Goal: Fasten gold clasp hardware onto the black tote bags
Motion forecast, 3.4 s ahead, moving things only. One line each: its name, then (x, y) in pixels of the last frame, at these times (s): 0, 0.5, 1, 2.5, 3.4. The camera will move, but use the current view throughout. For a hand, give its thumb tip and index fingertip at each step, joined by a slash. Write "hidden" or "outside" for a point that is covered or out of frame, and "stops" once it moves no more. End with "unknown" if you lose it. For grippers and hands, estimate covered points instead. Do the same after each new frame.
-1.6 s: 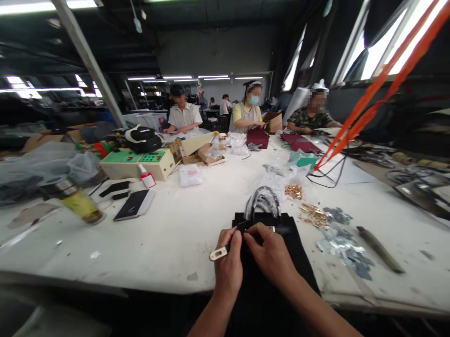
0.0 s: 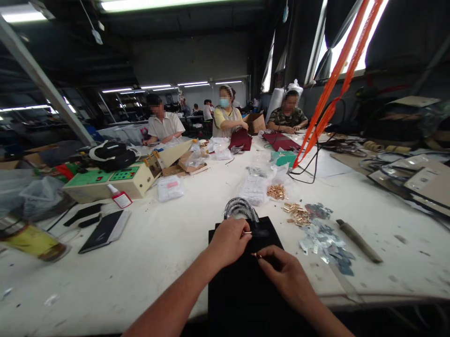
small gold clasp loop: (255, 254) (269, 225) (272, 228) hidden hidden
left hand: (249, 235)/(249, 234) (255, 230)/(252, 219) (260, 230)/(254, 219) (266, 230)/(258, 231) (264, 232)/(261, 229)
right hand: (259, 260)/(257, 260) (270, 223)/(271, 223) (273, 232)/(274, 230) (274, 237)/(271, 234) (268, 233)/(274, 225)

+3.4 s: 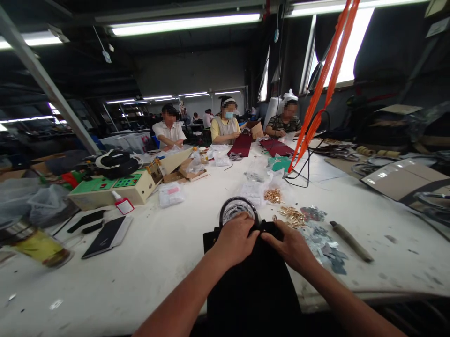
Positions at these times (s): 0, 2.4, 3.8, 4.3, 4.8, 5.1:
black tote bag panel with beige lining: (252, 286) (231, 270) (246, 254) (250, 271) (250, 291) (251, 289)
small gold clasp loop: hidden (196, 237) (219, 245) (221, 243) (219, 248) (220, 247)
small gold clasp loop: hidden hidden hidden (286, 197) (245, 241) (246, 239)
left hand: (258, 232)/(256, 230) (196, 301)/(205, 271) (213, 242)/(222, 242) (221, 238)/(238, 241) (218, 241)/(237, 243) (217, 242)/(236, 243)

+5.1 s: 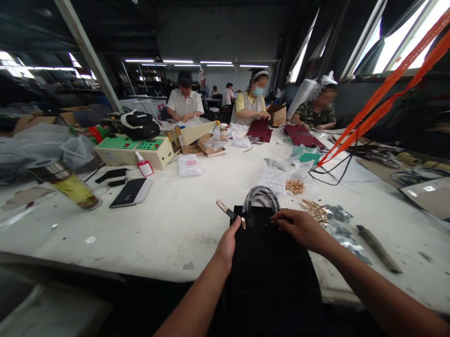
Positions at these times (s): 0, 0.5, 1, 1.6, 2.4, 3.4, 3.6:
black tote bag panel with beige lining: (273, 267) (271, 265) (270, 263) (271, 262) (272, 261) (267, 259) (266, 259)
right hand: (278, 221)/(272, 222) (275, 223)/(269, 224) (273, 226)/(268, 223) (268, 227)/(266, 226) stops

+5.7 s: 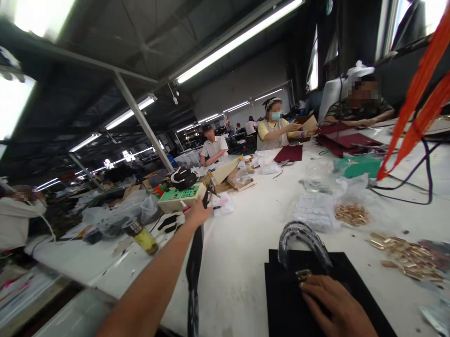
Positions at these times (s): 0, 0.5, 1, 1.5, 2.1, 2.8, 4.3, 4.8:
black tote bag panel with beige lining: (197, 245) (216, 243) (205, 234) stops
left hand: (211, 208)/(199, 198) (241, 254)/(234, 239) (236, 248)/(235, 239) (260, 264)/(264, 258) (244, 222)/(238, 216) (242, 216)/(236, 209) (272, 250)/(269, 247) (262, 237)/(265, 246)
right hand: (308, 297)/(301, 287) (308, 294)/(303, 287) (308, 290)/(300, 287) (340, 238)/(343, 235) (321, 220)/(326, 220) (319, 225)/(325, 227) (350, 219)/(351, 219) (351, 214)/(353, 212)

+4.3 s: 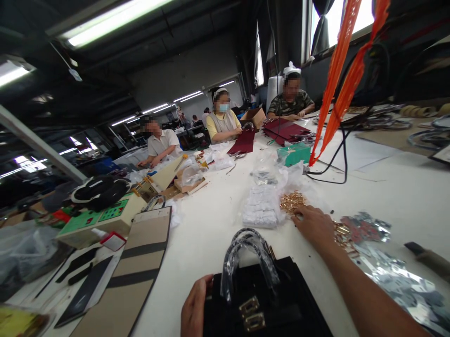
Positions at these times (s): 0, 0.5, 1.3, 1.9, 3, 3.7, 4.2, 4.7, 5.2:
gold clasp piece: hidden (296, 208) (282, 222) (268, 237) stops
left hand: (214, 291)/(214, 280) (203, 270)/(212, 273) (212, 258)/(221, 262) (213, 252)/(218, 259) (179, 224)/(170, 216) (167, 216)/(170, 216) (160, 216)/(157, 222) (158, 221)/(161, 222) (173, 228)/(168, 221)
right hand: (294, 216)/(295, 214) (294, 211)/(296, 207) (280, 217)/(280, 220) (265, 231)/(267, 235) stops

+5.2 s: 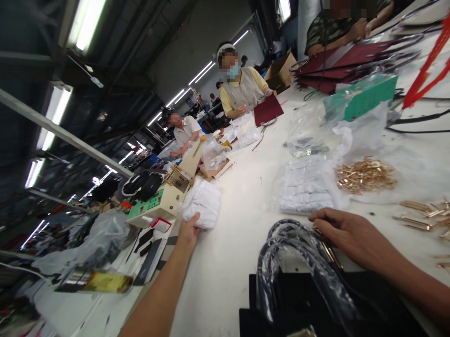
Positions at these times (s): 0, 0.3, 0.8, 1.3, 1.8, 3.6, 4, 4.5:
black tote bag panel with beige lining: (163, 257) (163, 257) (163, 257) (163, 257) (163, 257) (154, 236) (167, 261) (187, 244)
white plastic packet with pink label: (202, 204) (214, 217) (216, 218) (219, 230) (237, 238) (199, 209) (199, 209) hidden
left hand: (200, 214)/(195, 207) (200, 228)/(201, 220) (202, 228)/(204, 221) (217, 246)/(209, 238) (247, 253)/(245, 237) (169, 226)/(167, 212) (215, 232)/(221, 217) (248, 218)/(254, 204)

